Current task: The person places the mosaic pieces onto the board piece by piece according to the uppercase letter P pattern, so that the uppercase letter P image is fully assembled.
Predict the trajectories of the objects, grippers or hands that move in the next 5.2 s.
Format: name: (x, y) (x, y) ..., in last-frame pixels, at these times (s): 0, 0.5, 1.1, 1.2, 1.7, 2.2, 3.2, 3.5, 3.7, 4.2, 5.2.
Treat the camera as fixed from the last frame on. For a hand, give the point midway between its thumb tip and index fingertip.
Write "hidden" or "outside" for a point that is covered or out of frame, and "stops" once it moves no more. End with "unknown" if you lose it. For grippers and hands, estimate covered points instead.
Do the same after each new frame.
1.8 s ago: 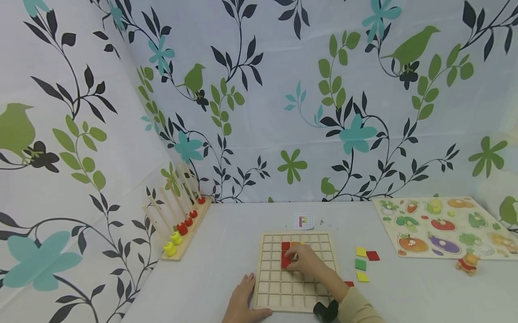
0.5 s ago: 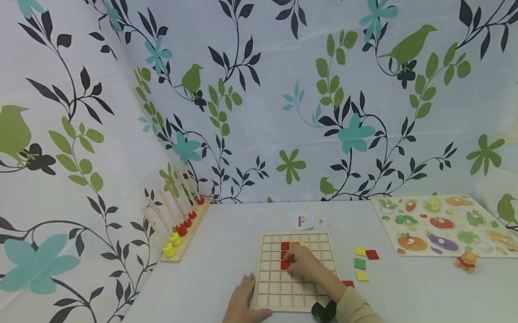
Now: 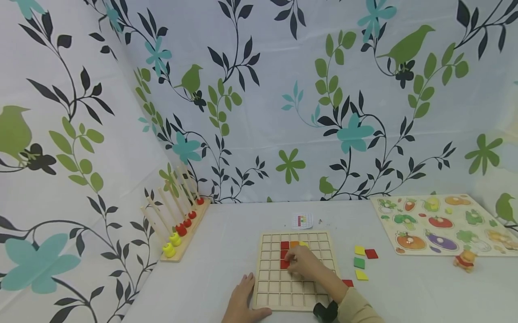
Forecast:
red square mosaic tile: (348, 283) (348, 283) (348, 283) (348, 283) (348, 283) (348, 283) (348, 286) (348, 286) (348, 287) (348, 285) (336, 273)
right hand: (282, 265) (296, 256) (322, 249) (326, 249) (336, 260) (335, 271) (342, 286) (343, 286) (343, 286) (344, 286) (331, 272)

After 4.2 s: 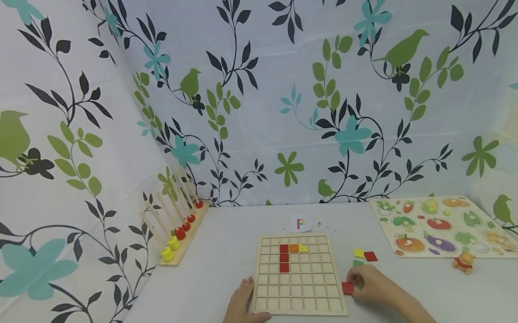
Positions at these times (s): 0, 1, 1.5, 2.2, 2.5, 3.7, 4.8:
red square mosaic tile: (347, 288) (335, 276) (308, 270) (287, 270) (284, 272) (284, 278) (284, 278)
right hand: (344, 289) (330, 275) (304, 270) (284, 271) (281, 272) (280, 278) (321, 256)

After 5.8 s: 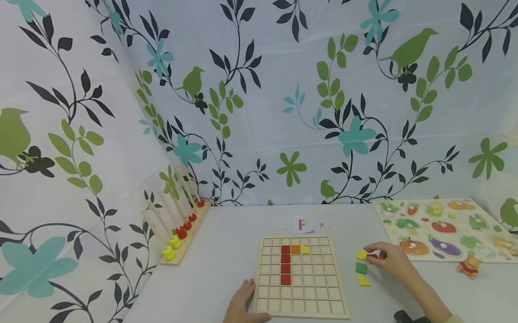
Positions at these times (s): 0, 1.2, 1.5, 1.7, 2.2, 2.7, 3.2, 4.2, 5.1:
red square mosaic tile: (373, 257) (373, 260) (374, 262) (373, 257) (365, 255) (348, 254) (326, 254) (297, 262) (284, 279)
right hand: (359, 253) (369, 260) (369, 260) (367, 257) (357, 255) (341, 254) (320, 255) (292, 262) (279, 279)

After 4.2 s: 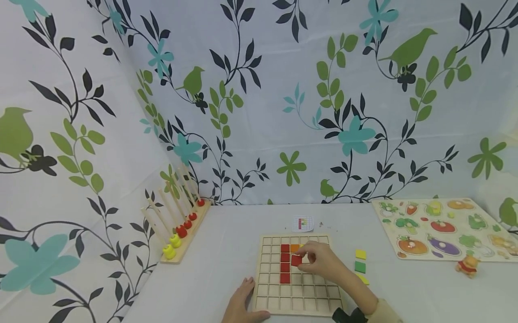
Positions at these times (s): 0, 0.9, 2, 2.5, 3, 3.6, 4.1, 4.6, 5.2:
red square mosaic tile: (296, 260) (284, 277) (285, 285) (285, 290) stops
right hand: (291, 261) (278, 277) (278, 286) (278, 290) (278, 290) (278, 289) (279, 289) (295, 271) (342, 259)

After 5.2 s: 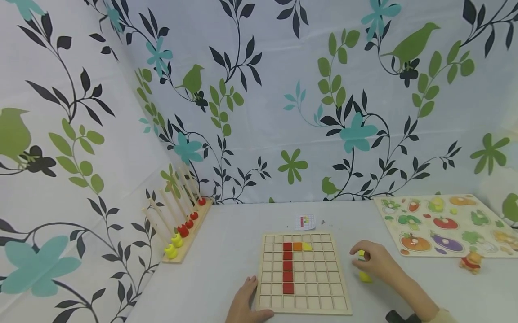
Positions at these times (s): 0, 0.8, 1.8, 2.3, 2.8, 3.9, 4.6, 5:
green square mosaic tile: (363, 264) (363, 265) (344, 254) (325, 255) (308, 261) (299, 266) stops
right hand: (345, 256) (358, 265) (339, 255) (321, 255) (304, 260) (294, 264) (299, 259) (322, 250)

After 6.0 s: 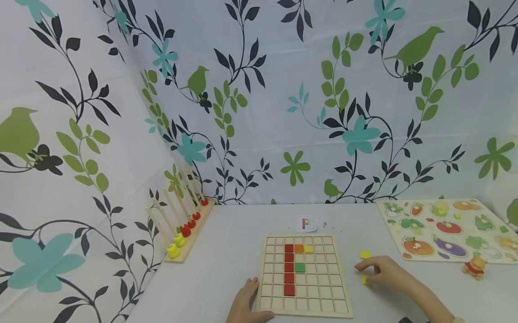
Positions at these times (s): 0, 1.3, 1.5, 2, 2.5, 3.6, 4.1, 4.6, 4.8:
yellow quarter-circle mosaic tile: (365, 280) (365, 280) (363, 280) (354, 275) (335, 270) (310, 267) stops
right hand: (355, 276) (357, 281) (358, 281) (347, 276) (327, 269) (304, 267) (305, 265) (309, 261) (317, 255)

